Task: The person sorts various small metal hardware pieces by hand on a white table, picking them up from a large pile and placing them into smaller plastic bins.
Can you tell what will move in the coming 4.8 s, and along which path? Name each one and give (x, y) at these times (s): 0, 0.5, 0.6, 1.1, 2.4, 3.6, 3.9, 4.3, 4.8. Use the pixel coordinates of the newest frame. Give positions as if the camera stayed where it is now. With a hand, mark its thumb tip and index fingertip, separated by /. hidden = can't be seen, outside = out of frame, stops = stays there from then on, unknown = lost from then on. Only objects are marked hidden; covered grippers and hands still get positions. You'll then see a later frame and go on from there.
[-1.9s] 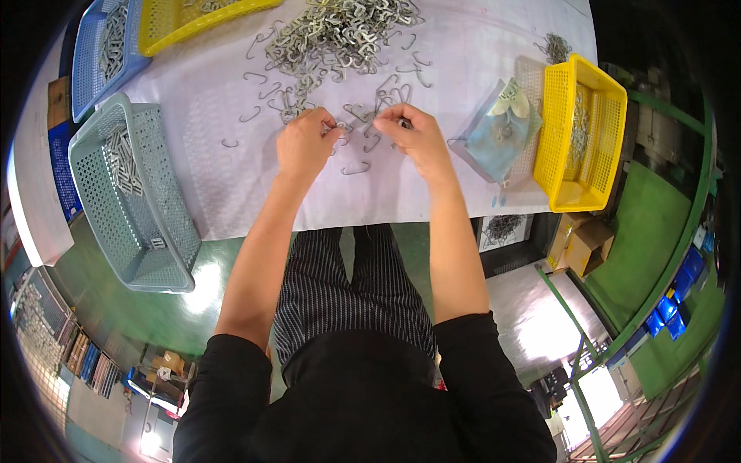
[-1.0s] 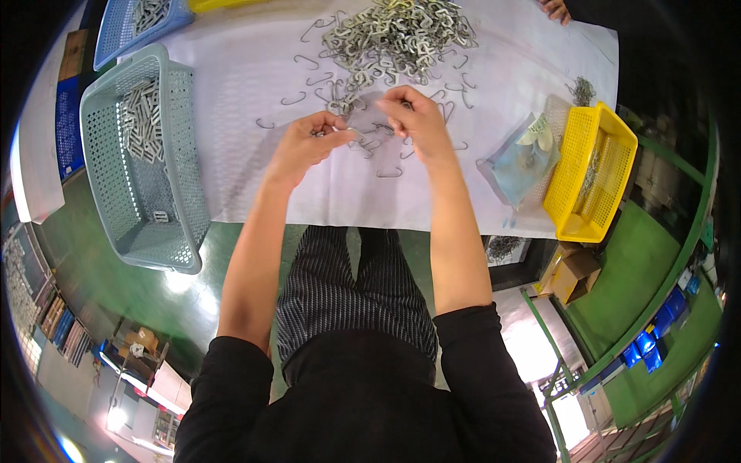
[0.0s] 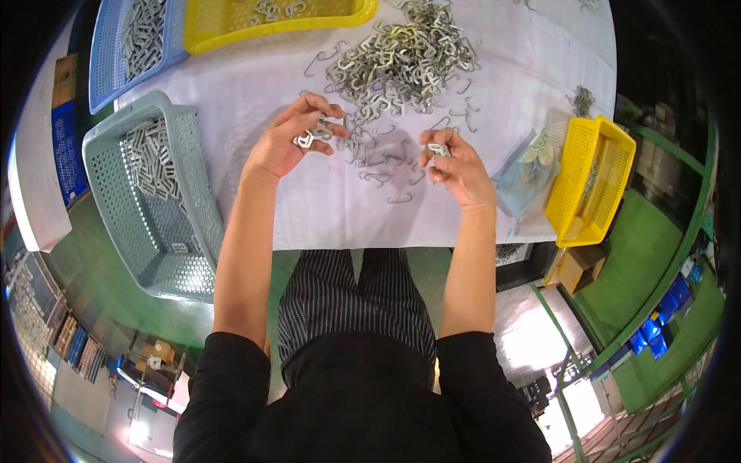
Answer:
handful of silver metal buckles: (310, 135) (368, 142) (365, 140) (307, 142) (356, 111) outside hidden hidden hidden
handful of silver metal buckles: (437, 152) (422, 139) (437, 142) hidden (402, 115) (402, 126) (389, 59) hidden hidden
left hand: (329, 108)/(331, 114) (387, 147)/(380, 143) (370, 141)/(365, 139) (317, 115)/(312, 135) (362, 117)/(356, 106) (272, 58)/(268, 39) (344, 154)/(334, 144) (358, 160)/(354, 151) (335, 145)/(339, 138)
right hand: (430, 148)/(436, 148) (403, 139)/(405, 134) (413, 143)/(416, 139) (382, 109)/(392, 98) (401, 121)/(408, 120) (384, 139)/(391, 141) (357, 72)/(369, 72) (374, 58)/(381, 51) (410, 135)/(413, 129)

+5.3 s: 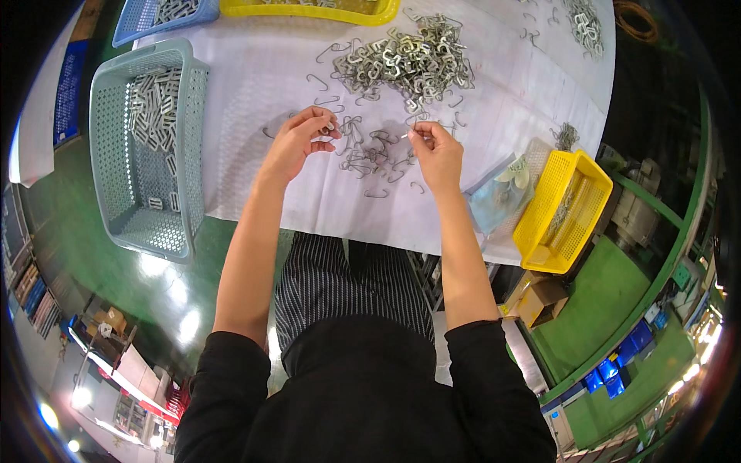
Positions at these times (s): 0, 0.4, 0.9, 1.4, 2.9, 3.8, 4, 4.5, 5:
bunch of thin dark wire hooks: (373, 154) (373, 154) (373, 154) (373, 154) (373, 154) (373, 154) (379, 144) (376, 140) (386, 179)
handful of silver metal buckles: (328, 127) (337, 136) (349, 148) hidden (397, 156) outside outside hidden hidden
left hand: (331, 115)/(337, 117) (367, 101)/(358, 94) (364, 146)/(363, 141) (382, 174)/(374, 169) (398, 152)/(395, 161) outside outside (350, 143)/(352, 113) (367, 173)/(370, 141)
right hand: (411, 134)/(414, 128) (428, 149)/(439, 136) (419, 151)/(424, 143) (445, 154)/(442, 155) (413, 147)/(402, 136) (407, 141)/(424, 118) (381, 161)/(395, 135) (378, 150)/(394, 129) (416, 207)/(436, 188)

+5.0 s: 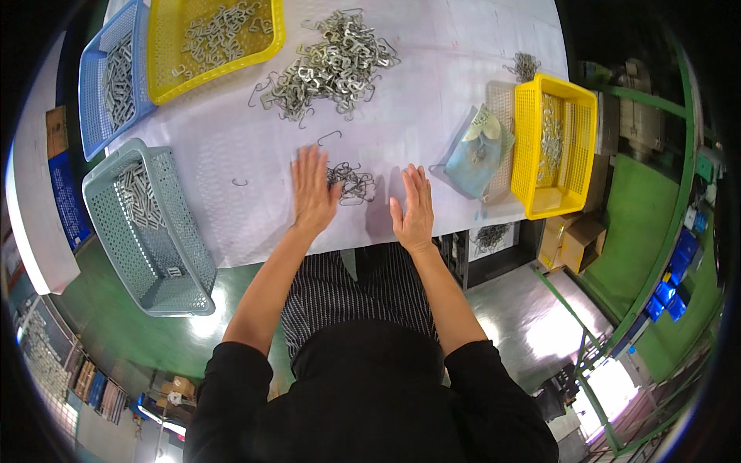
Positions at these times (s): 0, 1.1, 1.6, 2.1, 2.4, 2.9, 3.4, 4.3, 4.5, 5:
light blue pouch with flower ornament: (477, 153) (464, 96) (455, 90) stops
bunch of thin dark wire hooks: (351, 183) (432, 178) (494, 231) stops
tangled heap of metal buckles and hooks: (331, 66) (331, 66) (331, 66) (331, 66) (331, 66) (331, 66) (326, 102) (343, 114) (344, 112) (335, 110)
left hand: (338, 183)/(327, 154) (445, 187)/(452, 156) (497, 253)/(509, 240) (388, 239)/(398, 230) (338, 259)/(345, 248) (273, 138)/(269, 118) (292, 143)/(301, 125) (312, 63)/(321, 34) (300, 106)/(303, 79) (315, 104)/(324, 93)
right hand: (394, 197)/(405, 172) (458, 127)/(478, 116) (488, 250)/(496, 241) (440, 247)/(448, 227) (451, 240)/(456, 223) (386, 139)/(395, 102) (345, 125)/(333, 103) (366, 112)/(370, 99) (367, 106)/(371, 91) (346, 110)/(340, 76)

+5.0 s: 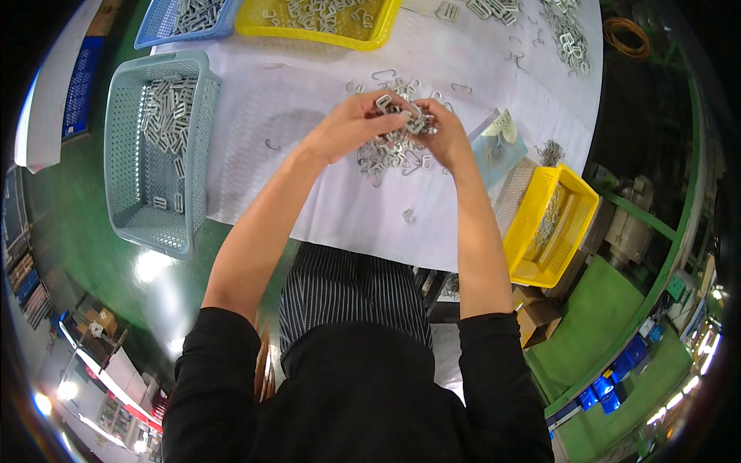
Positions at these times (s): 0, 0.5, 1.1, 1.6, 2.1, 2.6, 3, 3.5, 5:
tangled heap of metal buckles and hooks: (396, 125) (391, 116) (393, 108) stops
handful of silver metal buckles: hidden hidden hidden (410, 185) (428, 187) (451, 202) (450, 201) (417, 166) hidden
left hand: (393, 112)/(400, 107) (267, 82)/(264, 60) (271, 86)/(268, 80) (313, 155)/(311, 159) (388, 162)/(385, 157) (400, 174)/(399, 168) (406, 149)/(403, 138) (397, 147)/(387, 134) (369, 147)/(367, 141)
right hand: (405, 129)/(415, 99) (442, 93)/(448, 82) (387, 159)/(402, 143) (408, 173)/(408, 166) (440, 174)/(428, 170) (453, 195)/(448, 182) (453, 197)/(450, 180) (417, 173)/(425, 169) (449, 189)/(452, 192)

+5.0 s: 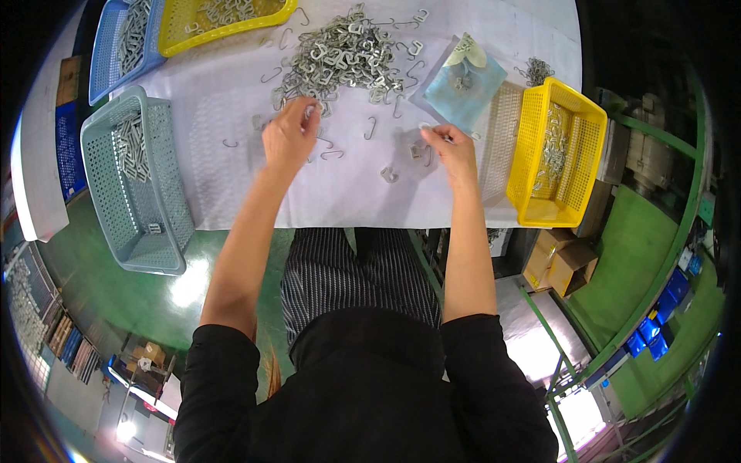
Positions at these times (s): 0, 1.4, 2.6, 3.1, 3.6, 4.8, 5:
handful of silver metal buckles: hidden (367, 131) (398, 172) (311, 155) (307, 123) (271, 71) outside
handful of silver metal buckles: hidden hidden (283, 166) (269, 158) (248, 177) (208, 73) (198, 3)
left hand: (322, 114)/(319, 109) (295, 151)/(294, 146) (282, 163)/(280, 169) (274, 154)/(267, 155) (245, 165)/(251, 164) (205, 49)/(218, 49) (197, 3)/outside
right hand: (425, 135)/(431, 138) (355, 136)/(365, 130) (383, 181)/(389, 175) (313, 157)/(317, 149) (304, 133)/(304, 122) (271, 69)/(280, 61) (231, 13)/(244, 1)

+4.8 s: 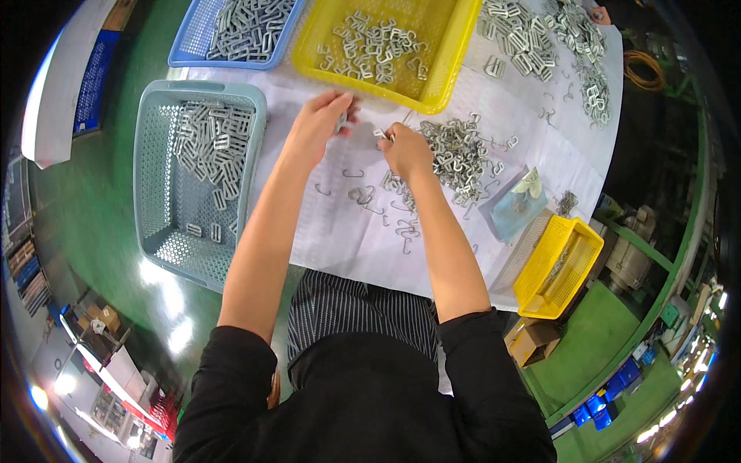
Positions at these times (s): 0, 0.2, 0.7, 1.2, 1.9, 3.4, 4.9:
handful of silver metal buckles: (383, 135) (406, 61) hidden hidden hidden hidden hidden
handful of silver metal buckles: (343, 119) (368, 40) hidden hidden hidden hidden hidden
left hand: (351, 94)/(359, 98) (372, 44)/(364, 32) (391, 166)/(393, 155) (354, 162)/(352, 165) (399, 144)/(401, 132) (350, 153)/(357, 157) (399, 161)/(391, 146)
right hand: (386, 135)/(394, 129) (390, 73)/(403, 65) (439, 179)/(436, 170) (404, 165)/(410, 161) (424, 182)/(423, 178) (418, 153)/(429, 143) (412, 152)/(419, 147)

